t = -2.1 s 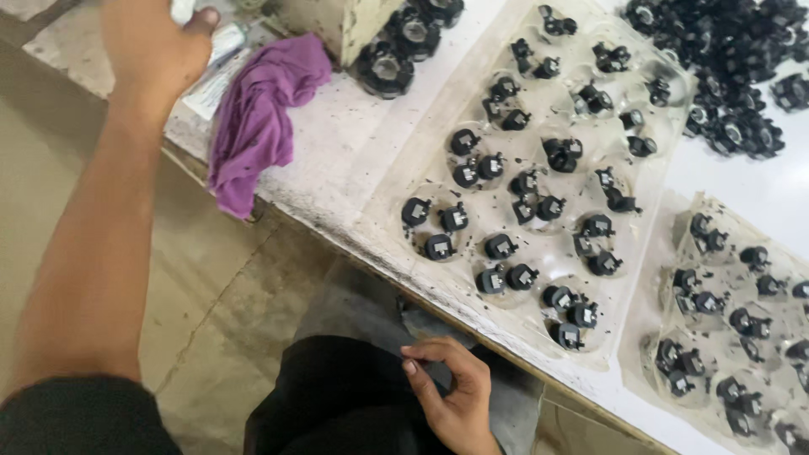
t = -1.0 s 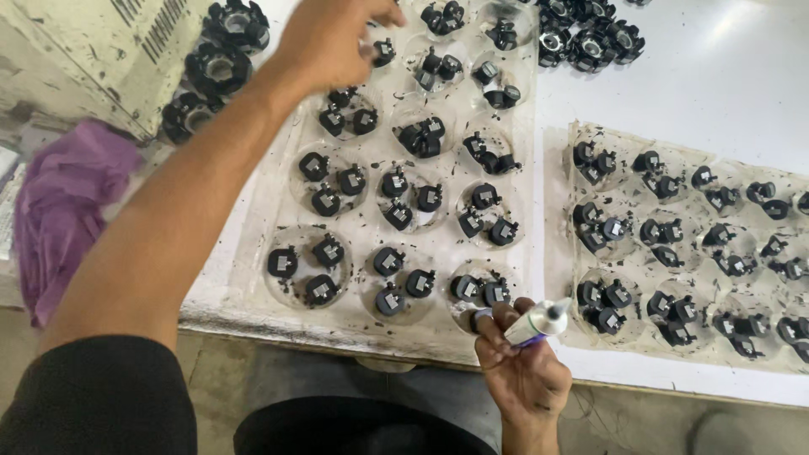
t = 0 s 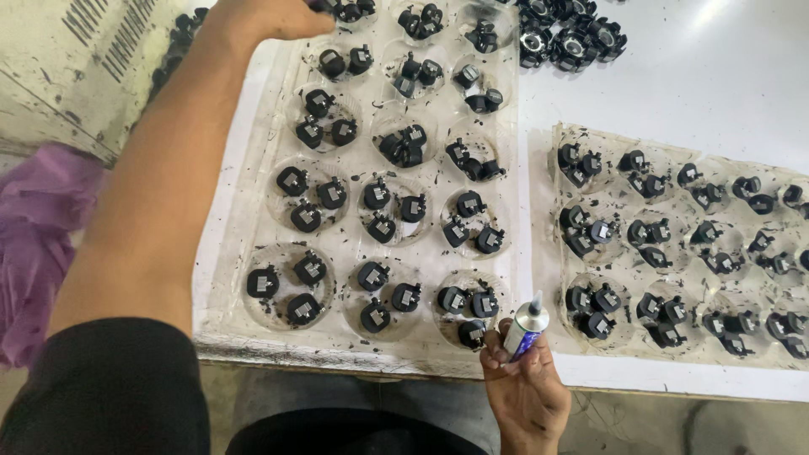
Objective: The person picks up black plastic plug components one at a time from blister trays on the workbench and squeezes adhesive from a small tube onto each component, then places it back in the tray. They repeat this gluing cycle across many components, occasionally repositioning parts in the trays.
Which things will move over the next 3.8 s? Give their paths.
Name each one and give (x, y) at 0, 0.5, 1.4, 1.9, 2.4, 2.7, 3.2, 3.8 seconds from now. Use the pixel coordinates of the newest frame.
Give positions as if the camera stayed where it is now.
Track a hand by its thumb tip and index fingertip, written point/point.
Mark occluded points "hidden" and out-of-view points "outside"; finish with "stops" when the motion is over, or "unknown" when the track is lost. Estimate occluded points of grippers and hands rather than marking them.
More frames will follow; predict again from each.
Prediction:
adhesive tube with nozzle: (525, 330) (505, 316) (473, 335) (463, 341) (464, 343) (465, 341) (481, 340) (472, 341)
black plastic plug component: hidden (322, 210) (379, 273) (378, 277) (379, 276) (378, 273) (402, 295) (396, 300)
right hand: (536, 355)/(521, 320) (509, 344)/(529, 324) (481, 353)/(515, 364) (487, 348)/(507, 372) (489, 351)/(508, 375) (484, 351)/(507, 377) (507, 360)/(529, 383) (493, 353)/(521, 379)

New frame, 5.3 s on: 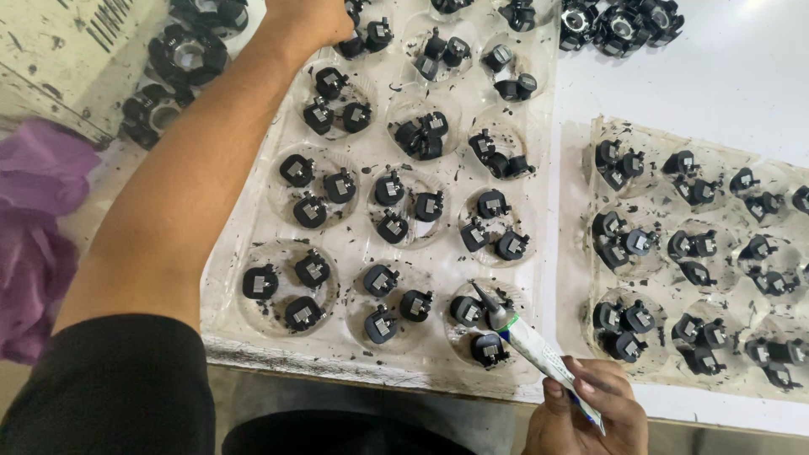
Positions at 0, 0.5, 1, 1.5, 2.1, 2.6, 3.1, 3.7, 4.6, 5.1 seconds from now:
adhesive tube with nozzle: (536, 350) (548, 352) (581, 338) (532, 370) (519, 373) (519, 374) (520, 372) (525, 373) (563, 371) (539, 380)
black plastic plug component: (350, 45) (348, 108) (346, 184) (429, 287) (441, 295) (440, 297) (437, 293) (447, 313) (377, 88) hidden
left hand: (350, 27)/(341, 10) (353, 37)/(334, 21) (380, 200)/(371, 167) (424, 314)/(438, 258) (442, 325)/(452, 263) (441, 324)/(449, 267) (444, 324)/(451, 265) (440, 334)/(454, 295) (379, 113)/(370, 86) unknown
right hand: (552, 371)/(580, 386) (566, 377)/(575, 384) (597, 369)/(616, 360) (546, 390)/(590, 422) (537, 394)/(575, 435) (541, 409)/(568, 436) (538, 400)/(573, 437) (542, 392)/(582, 432) (577, 392)/(619, 425) (546, 398)/(582, 423)

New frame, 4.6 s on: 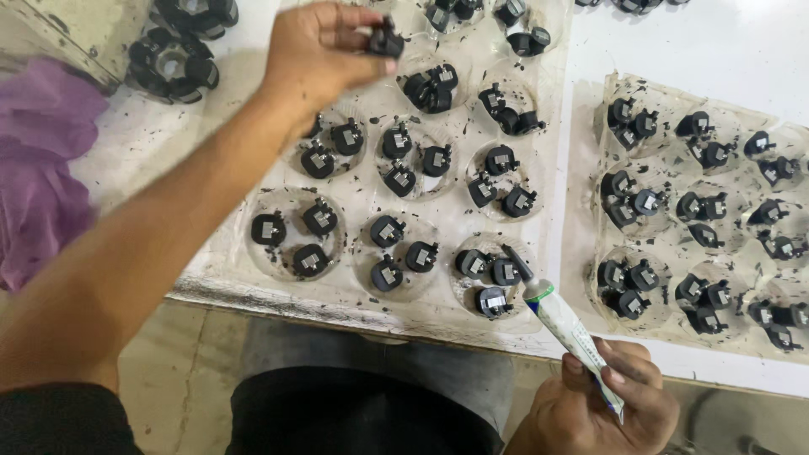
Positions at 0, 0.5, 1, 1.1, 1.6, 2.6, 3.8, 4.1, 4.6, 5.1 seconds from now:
adhesive tube with nozzle: (565, 329) (541, 340) (553, 335) (551, 333) (575, 349) (612, 321) (574, 131) (699, 172) (722, 302) (718, 344)
black plastic plug component: (436, 161) (436, 161) (436, 161) (436, 161) (438, 141) (452, 186) (455, 153) (508, 143) (493, 164) hidden
right hand: (578, 348)/(618, 378) (546, 356)/(581, 378) (558, 355)/(584, 382) (557, 354)/(584, 382) (578, 365)/(604, 398) (589, 339)/(604, 294) (539, 136)/(567, 144) (644, 165)/(656, 160) (665, 276)/(678, 269) (664, 315)/(674, 304)

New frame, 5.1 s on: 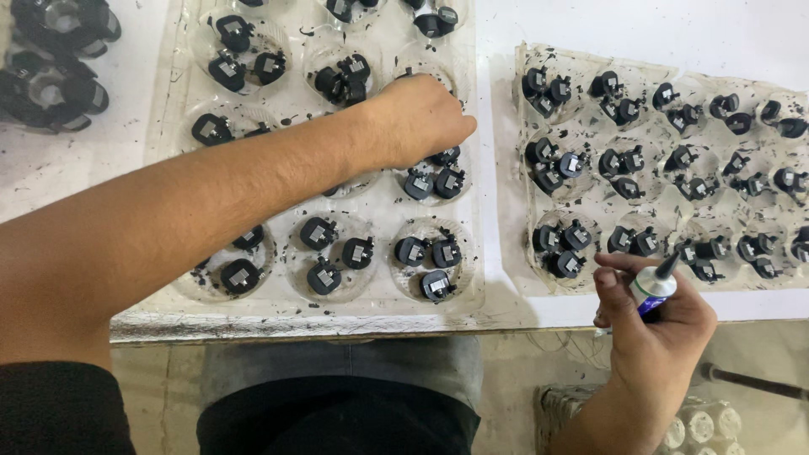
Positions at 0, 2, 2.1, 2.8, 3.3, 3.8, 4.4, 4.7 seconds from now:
adhesive tube with nozzle: (650, 289) (600, 277) (585, 274) (536, 256) (446, 257) (446, 266) (432, 271) (433, 273)
black plastic plug component: (326, 81) (326, 81) (326, 81) (326, 36) (302, 197) (334, 208) stops
left hand: (429, 138)/(442, 132) outside (314, 30)/outside (333, 32)/(333, 17) (331, 217)/(302, 151) (343, 234)/(331, 180) (345, 236)/(339, 182) (349, 240)/(342, 184)
right hand: (601, 271)/(609, 259) (604, 298)/(618, 290) (586, 296)/(602, 280) (544, 272)/(564, 282) (459, 274)/(490, 297) (463, 285)/(487, 312) (465, 300)/(467, 311) (469, 299)/(469, 314)

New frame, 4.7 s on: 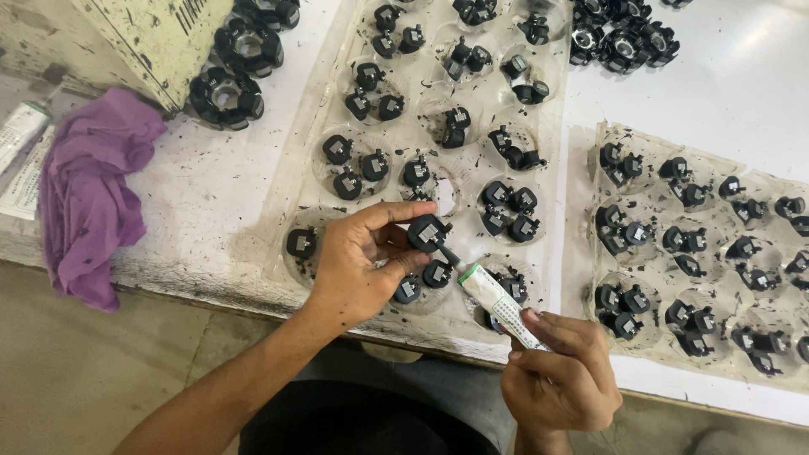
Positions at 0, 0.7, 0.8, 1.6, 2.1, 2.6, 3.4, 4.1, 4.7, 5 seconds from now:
adhesive tube with nozzle: (498, 305) (518, 311) (518, 314) (505, 313) (569, 309) (579, 312) (565, 336) (594, 330) (545, 325) (530, 334)
black plastic plug component: (427, 233) (431, 243) (435, 251) (433, 262) (420, 133) (423, 111) hidden hidden (429, 112) (429, 112)
black plastic plug component: (458, 118) (458, 118) (458, 118) (458, 118) (458, 118) (458, 118) (464, 132) (469, 144) (434, 229) (449, 247)
left hand: (426, 260)/(433, 210) (432, 268)/(436, 226) (433, 269)/(440, 235) (420, 268)/(440, 251) (422, 165)/(418, 127) (414, 120)/(405, 94) (452, 130)/(452, 93) (471, 169)/(470, 120) (442, 257)/(438, 205) (445, 273)/(456, 227)
right hand: (528, 336)/(528, 348) (532, 323)/(546, 360) (532, 324)/(548, 363) (527, 326)/(541, 357) (571, 320)/(598, 361) (579, 326)/(602, 361) (565, 356)/(591, 387) (611, 357)/(618, 375) (552, 347)/(585, 366) (531, 350)/(557, 386)

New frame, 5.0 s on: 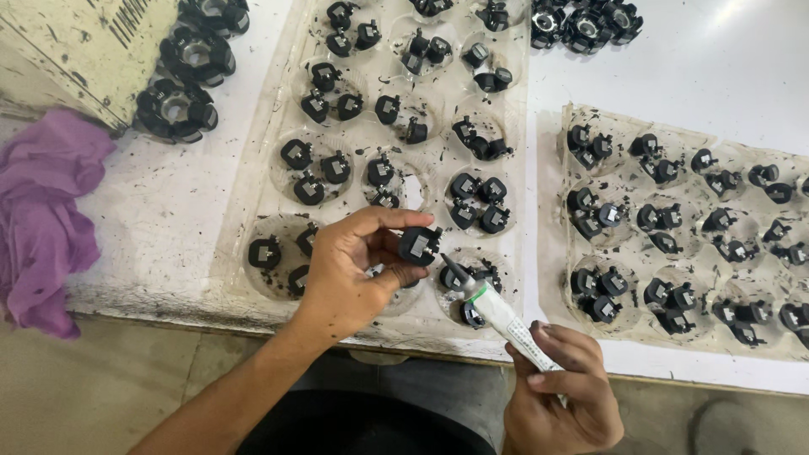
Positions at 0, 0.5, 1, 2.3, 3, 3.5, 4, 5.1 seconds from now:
adhesive tube with nozzle: (509, 326) (491, 322) (492, 327) (497, 327) (492, 327) (567, 325) (553, 320) (574, 318)
black plastic plug component: (418, 245) (421, 245) (424, 250) (427, 273) (422, 275) (421, 159) (433, 97) hidden
black plastic plug component: (416, 131) (416, 131) (416, 131) (416, 131) (416, 131) (416, 131) (416, 131) (437, 100)
left hand: (418, 272)/(424, 224) (418, 272)/(427, 225) (424, 281)/(435, 228) (423, 286)/(435, 258) (411, 281)/(432, 265) (422, 188)/(420, 152) (430, 109)/(413, 87) (433, 118)/(412, 109)
right hand: (512, 342)/(538, 376) (508, 338)/(524, 371) (517, 345)/(528, 374) (516, 336)/(530, 380) (510, 337)/(528, 375) (571, 335)/(597, 380) (558, 333)/(586, 372) (584, 340)/(605, 364)

